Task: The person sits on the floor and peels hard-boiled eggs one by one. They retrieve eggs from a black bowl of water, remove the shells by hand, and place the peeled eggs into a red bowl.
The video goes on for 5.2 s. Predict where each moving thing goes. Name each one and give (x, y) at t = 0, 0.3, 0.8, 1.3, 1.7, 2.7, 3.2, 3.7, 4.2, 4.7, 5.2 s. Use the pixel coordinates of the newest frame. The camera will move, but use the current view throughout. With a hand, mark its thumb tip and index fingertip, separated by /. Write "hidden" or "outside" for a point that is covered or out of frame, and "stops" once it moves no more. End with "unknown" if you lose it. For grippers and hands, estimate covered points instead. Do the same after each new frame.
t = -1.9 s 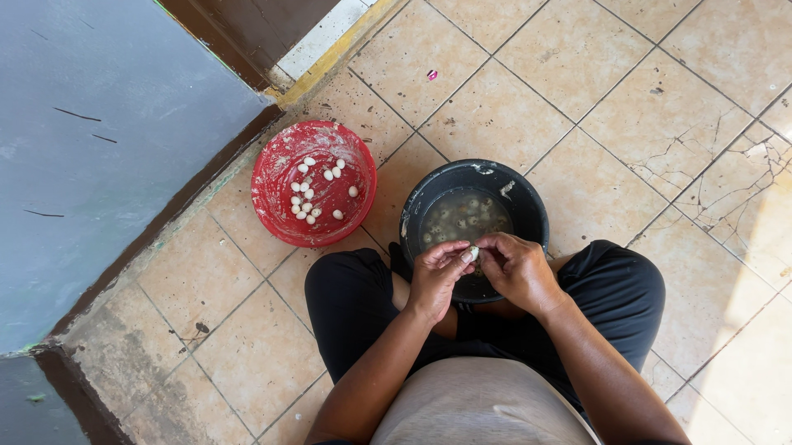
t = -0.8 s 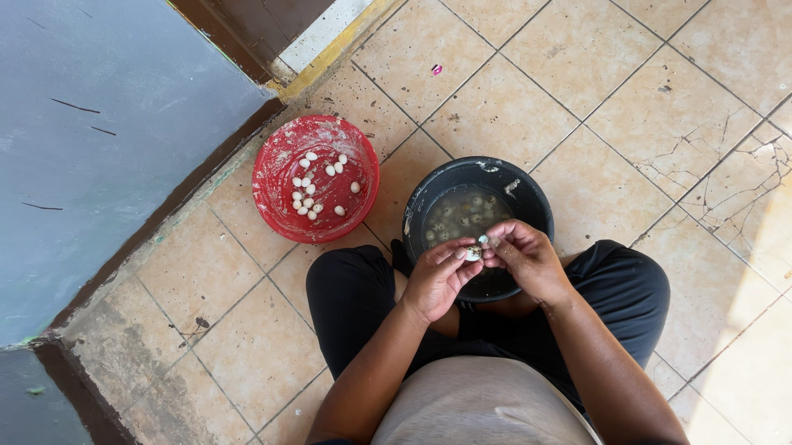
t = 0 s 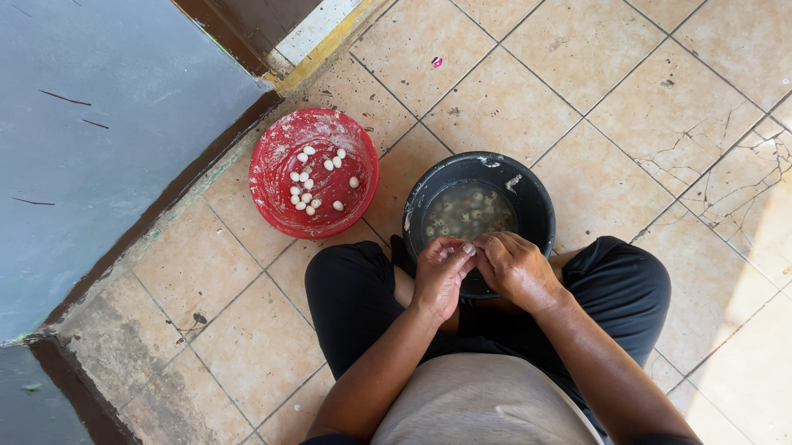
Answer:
left hand: (468, 247)/(463, 244) (470, 249)/(465, 247) (463, 245)/(466, 240) (472, 252)/(471, 241) (472, 252)/(473, 242) (463, 246)/(469, 241) (478, 256)/(474, 244) (458, 243)/(470, 241) (460, 245)/(466, 244) (476, 258)/(475, 239) (478, 257)/(479, 238)
right hand: (478, 251)/(480, 242) (477, 248)/(485, 243) (496, 238)/(494, 230) (481, 247)/(482, 236) (489, 244)/(490, 236) (494, 240)/(490, 235) (482, 249)/(483, 242) (487, 253)/(485, 245) (481, 256)/(476, 246) (481, 251)/(478, 242) (488, 247)/(486, 243)

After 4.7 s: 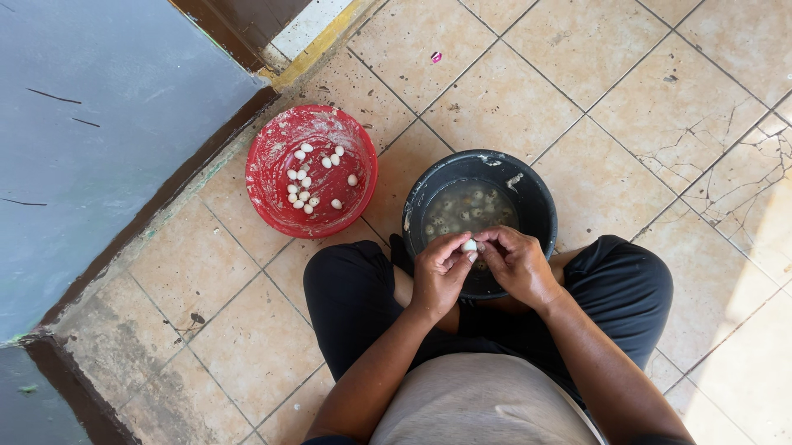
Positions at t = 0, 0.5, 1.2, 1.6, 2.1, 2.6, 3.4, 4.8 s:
small boiled quail egg: (469, 246) (476, 247) (464, 244) (468, 250) (468, 246) (360, 204) (309, 177) (309, 177)
left hand: (474, 253)/(473, 234) (476, 253)/(477, 232) (467, 251)/(471, 231) (475, 258)/(473, 235) (463, 248)/(476, 233) (371, 204)/(369, 195) (471, 118)/(472, 124) (446, 224)/(441, 212)
right hand: (479, 246)/(476, 237) (486, 242)/(484, 238) (489, 241)/(489, 230) (477, 248)/(476, 240) (487, 241)/(485, 232) (498, 240)/(498, 232) (501, 247)/(504, 239) (517, 266)/(501, 251)

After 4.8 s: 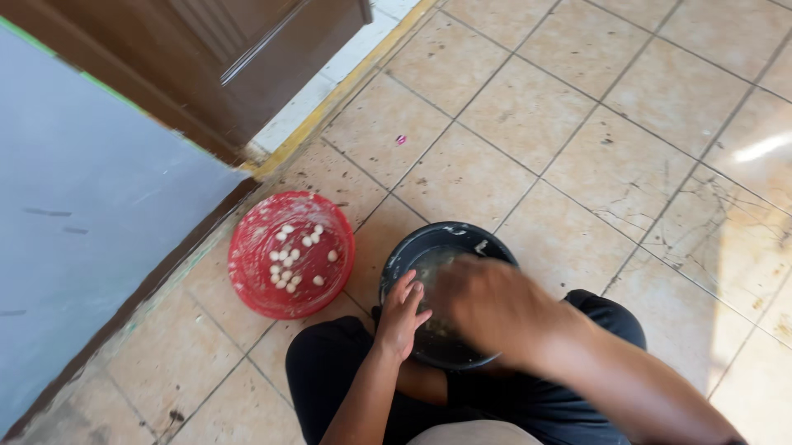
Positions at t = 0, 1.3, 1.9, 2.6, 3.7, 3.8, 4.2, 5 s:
small boiled quail egg: hidden (434, 284) (440, 289) (435, 292) (436, 301) (436, 303) (429, 297) (429, 295)
left hand: (417, 285)/(413, 273) (430, 276)/(442, 277) (442, 298)/(439, 277) (429, 297)/(438, 283) (438, 308)/(440, 288) (437, 311)/(441, 291) (437, 303)/(430, 288) (433, 301)/(434, 279)
right hand: (477, 317)/(461, 306) (436, 288)/(430, 275) (442, 290)/(447, 281) (445, 297)/(446, 294) (443, 294)/(442, 288) (445, 293)/(444, 286) (442, 299)/(436, 292) (447, 292)/(443, 287)

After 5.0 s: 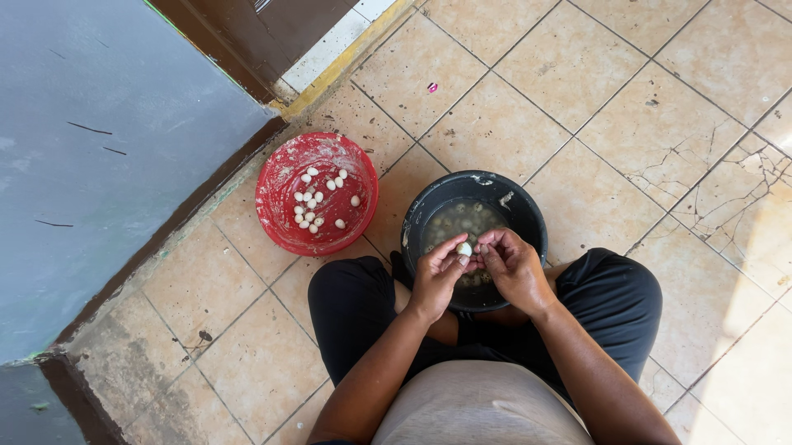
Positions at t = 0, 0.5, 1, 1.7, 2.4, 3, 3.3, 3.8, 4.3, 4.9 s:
left hand: (467, 255)/(470, 234) (472, 263)/(471, 244) (474, 264)/(473, 243) (466, 262)/(462, 249) (474, 269)/(474, 255) (459, 255)/(471, 240) (458, 257)/(467, 238) (466, 262)/(463, 248) (472, 266)/(467, 251) (474, 267)/(470, 253)
right hand: (484, 247)/(479, 242) (476, 253)/(472, 244) (481, 249)/(477, 243) (488, 246)/(486, 244) (478, 259)/(477, 252) (488, 257)/(484, 254) (501, 247)/(494, 241) (476, 256)/(470, 249) stops

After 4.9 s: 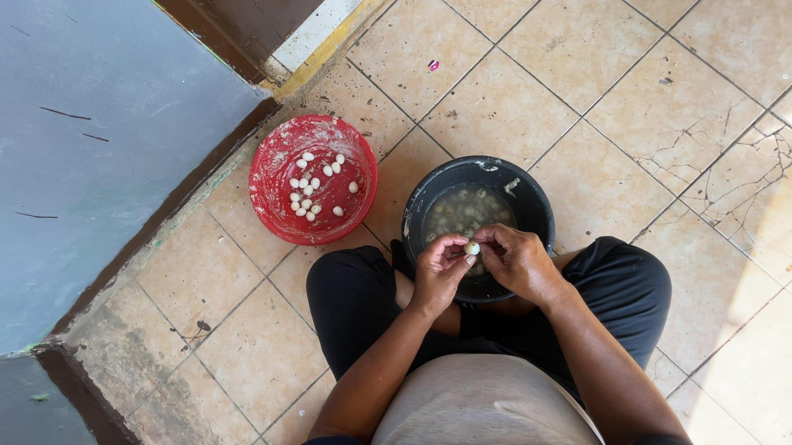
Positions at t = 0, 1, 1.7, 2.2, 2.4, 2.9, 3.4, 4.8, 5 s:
small boiled quail egg: (471, 248) (461, 246) (462, 251) (469, 251) (465, 245) (465, 246) (457, 243) hidden (345, 191)
left hand: (474, 256)/(470, 242) (463, 251)/(467, 233) (470, 255)/(466, 235) (473, 257)/(472, 236) (472, 254)/(472, 230) (455, 244)/(466, 237) (454, 245)/(461, 233) (337, 195)/(317, 187) (388, 209)/(382, 195)
right hand: (480, 248)/(477, 238) (500, 239)/(494, 231) (474, 253)/(470, 243) (479, 245)/(476, 240) (483, 245)/(486, 238) (500, 235)/(494, 230) (471, 251)/(469, 239) (468, 216)/(474, 210) (473, 226)/(477, 218)

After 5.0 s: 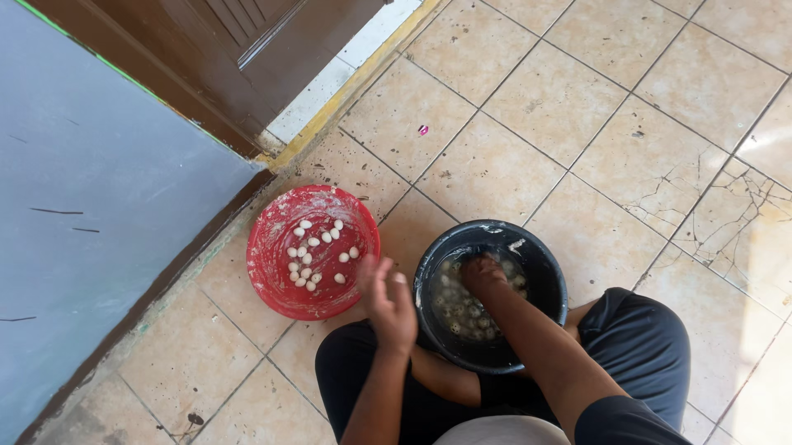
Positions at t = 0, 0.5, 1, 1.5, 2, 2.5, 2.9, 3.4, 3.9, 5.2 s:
small boiled quail egg: hidden (477, 290) (491, 295) (486, 296) (477, 299) (483, 299) (484, 308) stops
left hand: (398, 277)/(390, 262) (478, 290)/(475, 273) (487, 304)/(487, 286) (482, 305)/(483, 287) (484, 308)/(476, 287) (485, 307)/(482, 288) (489, 315)/(484, 298) (485, 312)/(487, 293) (487, 312)/(485, 293) (482, 307)/(482, 295)
right hand: (474, 277)/(477, 267) (478, 286)/(475, 282) (504, 296)/(501, 287) (496, 294)/(498, 288) (501, 289)/(498, 287) (496, 307)/(491, 295) (493, 310)/(495, 300) (507, 291)/(505, 285) (497, 309)/(492, 298) (495, 307)/(489, 298)

